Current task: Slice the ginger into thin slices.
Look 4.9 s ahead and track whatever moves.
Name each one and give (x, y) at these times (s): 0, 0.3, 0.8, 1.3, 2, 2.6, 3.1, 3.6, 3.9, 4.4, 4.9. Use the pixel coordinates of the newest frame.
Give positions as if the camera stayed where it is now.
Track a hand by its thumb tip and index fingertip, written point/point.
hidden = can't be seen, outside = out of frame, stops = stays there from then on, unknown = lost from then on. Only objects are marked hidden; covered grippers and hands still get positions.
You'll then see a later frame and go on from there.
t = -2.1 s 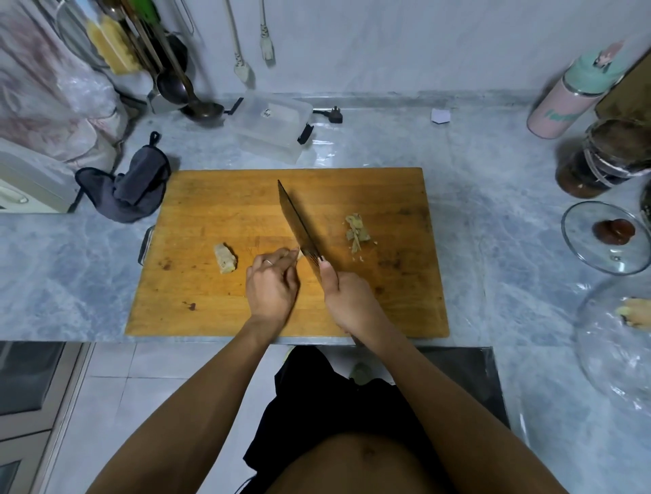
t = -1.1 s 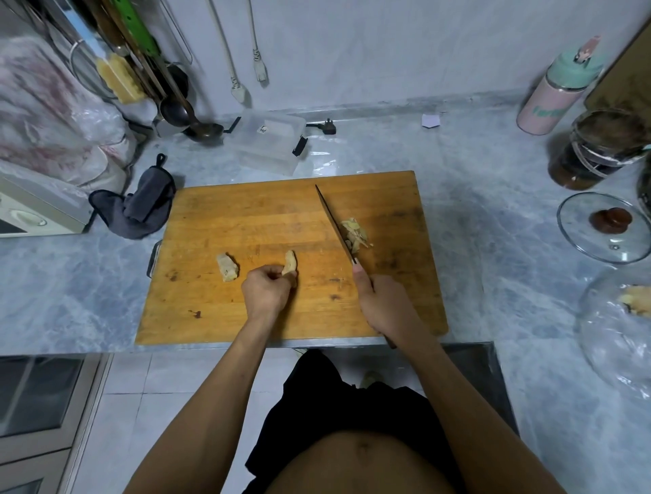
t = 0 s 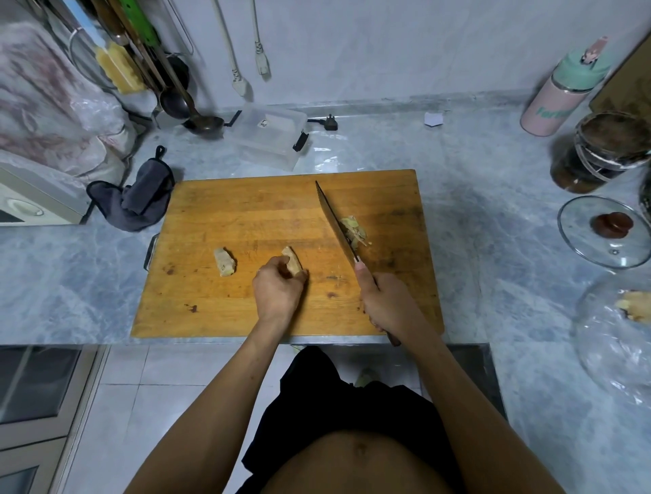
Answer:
cleaver knife: (341, 231) (335, 236) (297, 251) (295, 252) (294, 251) (290, 250) (287, 247) (282, 248) (303, 243) (326, 236) (321, 232)
left hand: (305, 267)/(288, 259) (299, 270)/(289, 265) (293, 268)/(285, 264) (286, 272)/(279, 254) (288, 269)/(282, 250) (286, 268)/(281, 251) (286, 268)/(279, 252) (287, 271)/(284, 255) (286, 270)/(281, 252) (284, 270)/(286, 252) (300, 271)/(280, 254)
right hand: (357, 260)/(361, 301) (351, 264)/(357, 304) (320, 275)/(328, 316) (323, 277)/(331, 320) (323, 278)/(331, 320) (318, 276)/(328, 322) (316, 271)/(329, 317) (308, 276)/(313, 312) (323, 266)/(325, 314) (346, 262)/(349, 308) (329, 285)/(346, 303)

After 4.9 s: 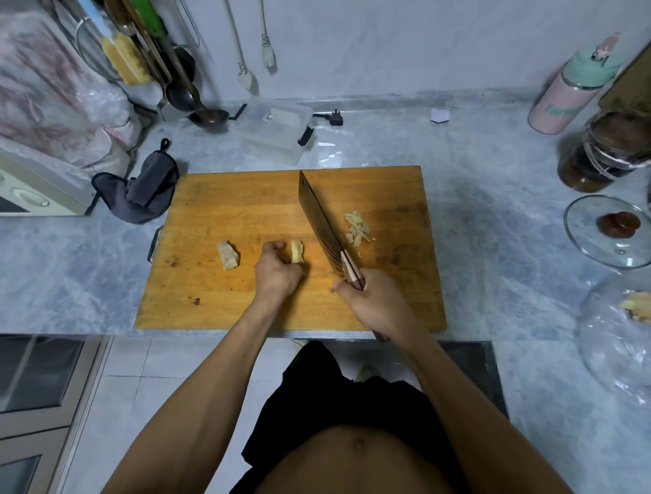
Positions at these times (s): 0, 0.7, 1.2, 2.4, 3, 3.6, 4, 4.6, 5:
cleaver knife: (325, 226) (324, 182) (330, 184) (346, 182) (305, 213) (286, 239) (277, 242) (275, 245) (271, 243)
long peeled ginger piece: (296, 252) (312, 247) (312, 249) (293, 247) (280, 262) (287, 259) (287, 259) (282, 261) hidden
left hand: (303, 265)/(284, 248) (318, 265)/(314, 244) (318, 261)/(309, 242) (298, 247)/(284, 237) (282, 260)/(278, 267) (286, 257)/(278, 251) (279, 259)/(281, 249) (282, 267)/(289, 265) (286, 258)/(289, 266)
right hand: (333, 279)/(350, 297) (326, 259)/(337, 248) (336, 258)/(341, 249) (352, 237)/(371, 244) (330, 256)/(350, 275) (324, 262)/(329, 297) (315, 265)/(323, 303) (312, 266)/(316, 297) (306, 267)/(312, 300)

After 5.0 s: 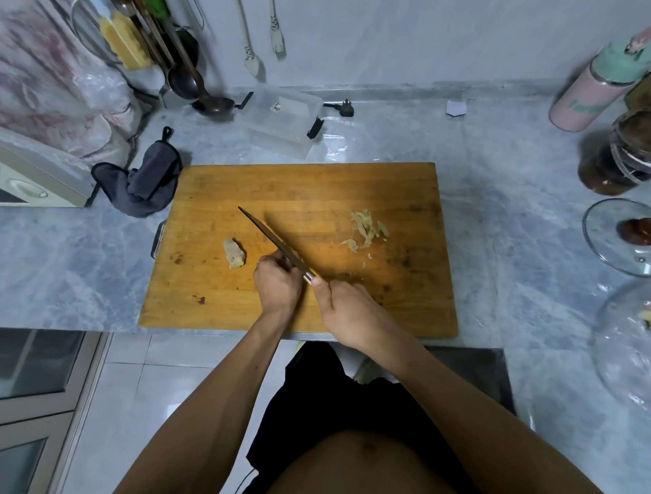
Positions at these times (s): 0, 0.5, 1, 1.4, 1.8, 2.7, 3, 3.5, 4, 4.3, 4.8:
cleaver knife: (280, 247) (282, 249) (275, 239) (310, 235) (306, 236) (328, 245) (333, 241) (319, 241) (301, 244) (296, 233) (287, 219)
long peeled ginger piece: hidden hidden hidden (294, 259) (294, 260) (296, 264) (286, 245) (278, 252) (278, 250) (274, 244) (273, 233)
left hand: (294, 260)/(298, 267) (294, 261)/(297, 265) (291, 263)/(298, 264) (287, 259)/(282, 246) (285, 260)/(283, 246) (283, 269)/(298, 251) (286, 249)/(280, 247) (274, 251)/(275, 256) (276, 257)/(277, 256) (267, 253)/(270, 247) (274, 241)/(269, 232)
right hand: (317, 272)/(321, 305) (318, 276)/(322, 307) (312, 267)/(315, 290) (340, 257)/(341, 300) (337, 261)/(342, 304) (357, 268)/(357, 308) (360, 265)/(365, 305) (351, 260)/(351, 299) (334, 262)/(342, 301) (327, 251)/(335, 290) (318, 239)/(327, 276)

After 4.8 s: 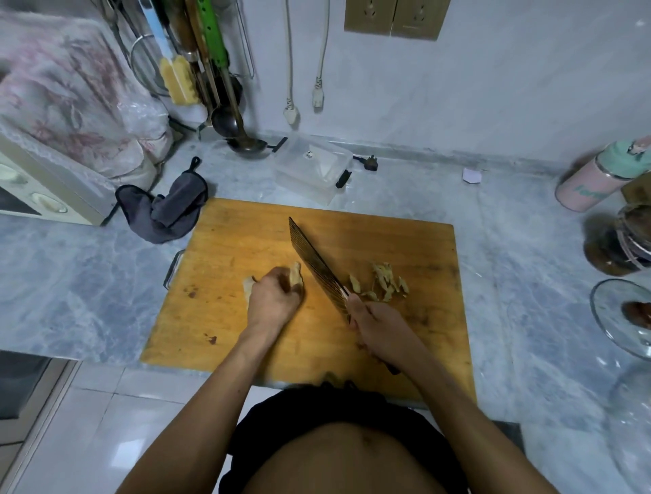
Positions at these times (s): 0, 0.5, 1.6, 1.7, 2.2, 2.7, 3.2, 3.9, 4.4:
cleaver knife: (319, 268) (343, 287) (367, 279) (352, 276) (310, 258) (305, 257) (312, 253) (310, 256) (306, 252)
long peeled ginger piece: (296, 276) (304, 280) (299, 293) (295, 289) (296, 265) (298, 271) (300, 269) (301, 272) (302, 274)
left hand: (296, 284)/(291, 274) (311, 290)/(298, 269) (301, 300)/(291, 282) (291, 298)/(283, 280) (288, 280)/(288, 261) (290, 276)/(290, 269) (303, 284)/(300, 274) stops
right hand: (349, 292)/(352, 330) (381, 314)/(379, 352) (395, 306)/(394, 348) (378, 300)/(378, 342) (336, 284)/(342, 324) (334, 283)/(345, 322) (341, 283)/(348, 321) (339, 285)/(339, 323) (332, 284)/(337, 322)

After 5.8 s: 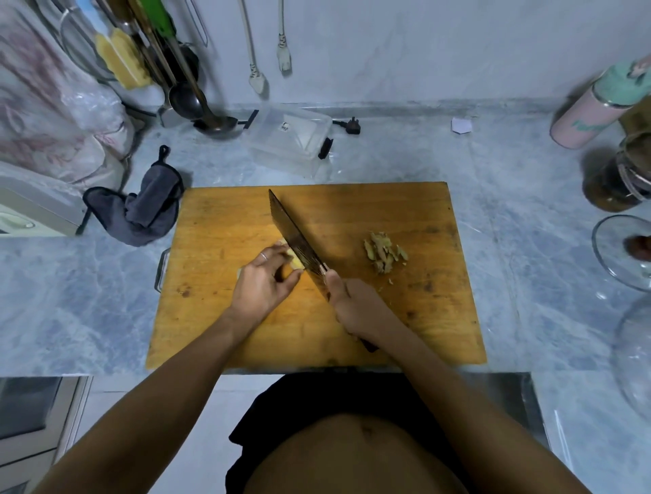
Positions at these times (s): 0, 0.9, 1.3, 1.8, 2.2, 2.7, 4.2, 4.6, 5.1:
cleaver knife: (299, 241) (291, 241) (285, 235) (286, 240) (283, 234) (282, 239) (288, 241) (278, 243) (301, 233)
left hand: (298, 272)/(287, 261) (297, 269)/(288, 260) (294, 270)/(287, 263) (294, 270)/(285, 260) (293, 272)/(285, 260) (292, 272)/(284, 262) (294, 271)/(286, 261) (286, 270)/(281, 260) (277, 267)/(291, 244)
right hand: (326, 266)/(331, 309) (323, 272)/(333, 312) (313, 263)/(325, 305) (316, 272)/(325, 315) (310, 265)/(321, 305) (309, 276)/(315, 309) (320, 272)/(330, 315) (308, 277)/(318, 316) (332, 262)/(339, 304)

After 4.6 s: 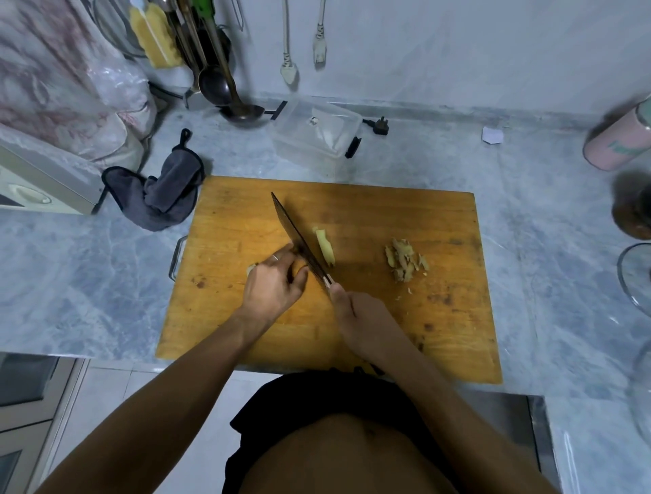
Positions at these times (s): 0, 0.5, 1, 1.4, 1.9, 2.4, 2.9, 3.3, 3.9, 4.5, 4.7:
cleaver knife: (303, 243) (329, 236) (325, 242) (323, 239) (320, 250) (311, 244) (316, 247) (310, 246) (323, 250) (315, 251) (309, 245)
left hand: (304, 270)/(299, 259) (294, 266)/(310, 243) (304, 256)/(303, 255) (305, 265)/(307, 258) (308, 263)/(308, 257) (306, 264)/(311, 258) (302, 267)/(312, 260) (298, 273)/(313, 261) (298, 266)/(308, 258) stops
right hand: (332, 281)/(338, 323) (359, 269)/(361, 312) (354, 270)/(354, 314) (349, 271)/(353, 312) (353, 288)/(363, 325) (342, 280)/(353, 317) (346, 280)/(355, 323) (340, 283)/(340, 317) (357, 285)/(364, 326) (349, 288)/(357, 325) (343, 282)/(352, 322)

